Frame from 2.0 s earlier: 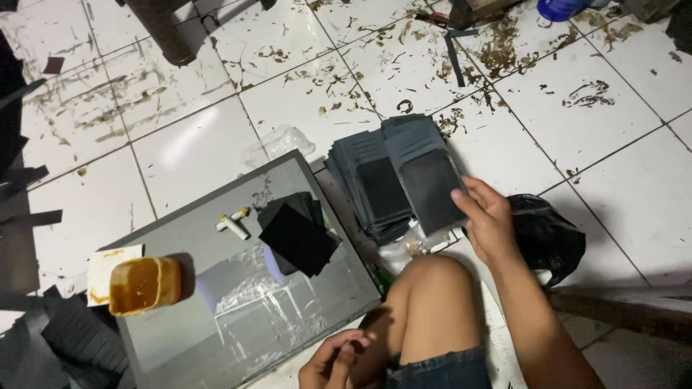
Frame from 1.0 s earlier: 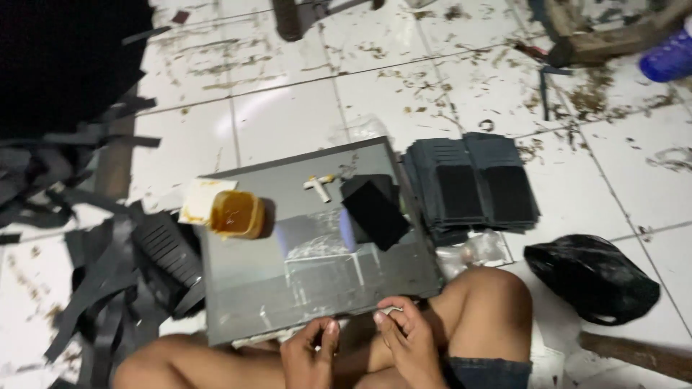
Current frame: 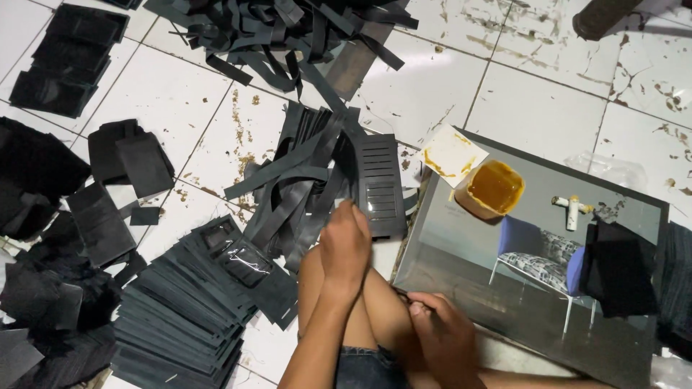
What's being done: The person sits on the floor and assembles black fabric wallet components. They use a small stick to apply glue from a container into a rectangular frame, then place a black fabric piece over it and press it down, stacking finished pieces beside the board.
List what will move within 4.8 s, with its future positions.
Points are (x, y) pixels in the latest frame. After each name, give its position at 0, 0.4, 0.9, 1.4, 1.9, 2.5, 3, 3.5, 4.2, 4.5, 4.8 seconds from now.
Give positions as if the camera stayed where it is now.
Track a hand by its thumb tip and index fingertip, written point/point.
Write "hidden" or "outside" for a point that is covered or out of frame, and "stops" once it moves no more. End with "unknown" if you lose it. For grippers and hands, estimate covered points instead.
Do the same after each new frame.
slotted wallet panel with window frame: (350, 178) (427, 289) (540, 303) (542, 292) stops
small white glue applicator stick: (572, 214) (572, 214) (572, 214) (572, 214) (582, 237) (594, 226) (549, 165) (536, 172) (562, 202) (516, 217) (519, 214)
left hand: (356, 211)/(351, 203) (393, 337)/(396, 323) (500, 360)/(495, 337) (510, 310)/(521, 265) (507, 305)/(513, 264) (509, 300)/(517, 261) (511, 300)/(520, 265) (507, 301)/(516, 266) stops
right hand: (415, 312)/(411, 299) (479, 345)/(442, 315) (545, 347)/(561, 312) (552, 331)/(572, 313) (568, 244)/(586, 236) (597, 237)/(605, 223) (561, 161)/(552, 168) (550, 164)/(544, 176) (564, 214)/(568, 199) (510, 220)/(513, 211) (511, 212)/(518, 209)

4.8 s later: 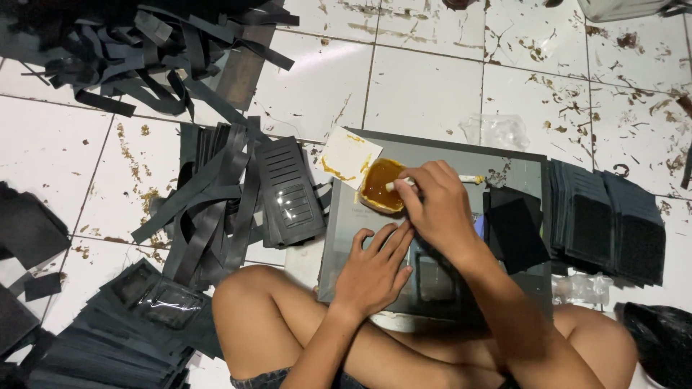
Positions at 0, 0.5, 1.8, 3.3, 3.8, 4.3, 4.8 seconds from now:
small white glue applicator stick: (401, 184) (427, 223) (455, 256) (427, 300) (457, 310) (403, 192) (394, 188)
right hand: (395, 183)/(402, 178) (430, 218)/(428, 217) (452, 261)/(455, 254) (428, 307)/(429, 298) (468, 320)/(471, 301) (404, 193)/(405, 187) (393, 187)/(397, 182)

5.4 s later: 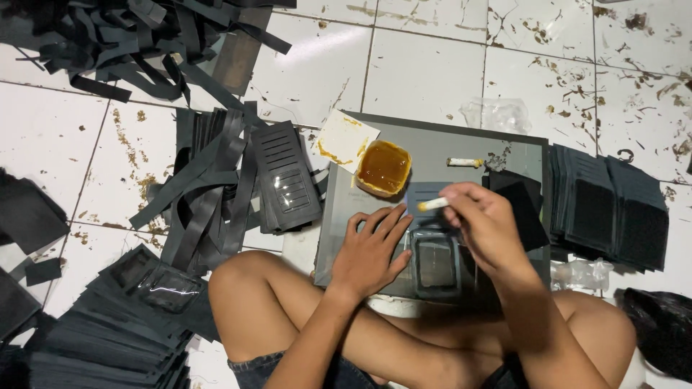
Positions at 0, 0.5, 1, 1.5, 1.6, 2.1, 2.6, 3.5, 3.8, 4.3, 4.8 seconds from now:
small white glue applicator stick: (435, 203) (460, 240) (462, 242) (463, 262) (464, 269) (464, 292) (427, 296) (447, 291) (433, 296) (456, 291) (473, 242)
right hand: (451, 195)/(441, 191) (462, 245)/(463, 236) (463, 245)/(461, 238) (463, 266)/(461, 259) (464, 272)/(462, 265) (465, 292)/(466, 290) (429, 305)/(429, 292) (452, 298)/(454, 289) (436, 311)/(438, 297) (461, 302)/(461, 292) (479, 246)/(478, 241)

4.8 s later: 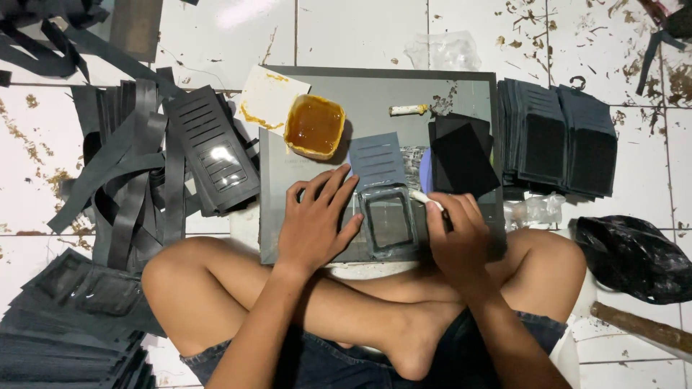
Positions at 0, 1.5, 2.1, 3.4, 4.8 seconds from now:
small white glue applicator stick: (424, 199) (393, 170) (340, 128) (400, 253) (408, 247)
right hand: (430, 202)/(428, 197) (396, 179)/(398, 169) (340, 126)/(338, 122) (409, 255)/(407, 250) (419, 251)/(418, 244)

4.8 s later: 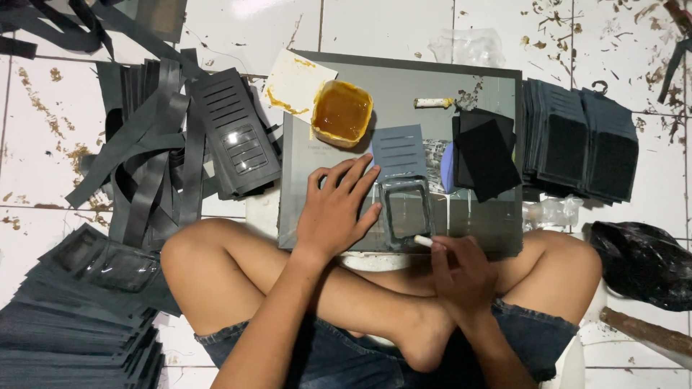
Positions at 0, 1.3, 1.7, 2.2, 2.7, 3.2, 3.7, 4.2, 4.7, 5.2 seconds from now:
small white glue applicator stick: (427, 242) (417, 259) (473, 237) (439, 125) (436, 113) stops
black rectangular fabric piece: (487, 159) (487, 159) (487, 159) (487, 159) (487, 159) (487, 159) (483, 162) (441, 216) (410, 231) (400, 221)
left hand: (379, 203)/(374, 163) (378, 204)/(374, 167) (373, 197)/(376, 164) (367, 200)/(379, 169) (368, 197)/(377, 167) (368, 197)/(375, 165) (367, 210)/(375, 177) (391, 231)/(393, 219) (387, 243)/(384, 241) (377, 229)/(368, 232)
right hand: (438, 246)/(438, 239) (417, 266)/(421, 258) (472, 251)/(484, 244) (431, 139)/(445, 130) (432, 126)/(442, 120) (420, 153)/(410, 149) (464, 183)/(491, 162) (458, 233)/(454, 212) (429, 230)/(428, 226) (422, 215)/(425, 218)

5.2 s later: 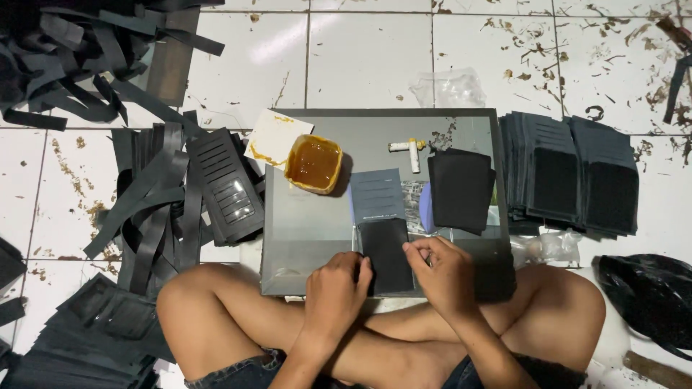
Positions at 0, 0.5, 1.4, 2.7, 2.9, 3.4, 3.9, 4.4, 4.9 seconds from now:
black rectangular fabric piece: (386, 256) (385, 251) (385, 246) (385, 244) (385, 242) (388, 237) (387, 238) (386, 237) (380, 235)
left hand: (364, 264)/(357, 267) (365, 261)/(355, 269) (366, 261)/(356, 268) (366, 259)/(351, 260) (363, 258)/(356, 218) (367, 252)/(359, 204) (366, 245)/(359, 204) stops
right hand: (409, 249)/(412, 252) (406, 250)/(415, 254) (408, 247)/(416, 252) (409, 244)/(420, 254) (408, 243)/(420, 255) (411, 241)/(420, 251) (411, 241)/(421, 252) (411, 241)/(421, 251) (380, 247)/(374, 223)

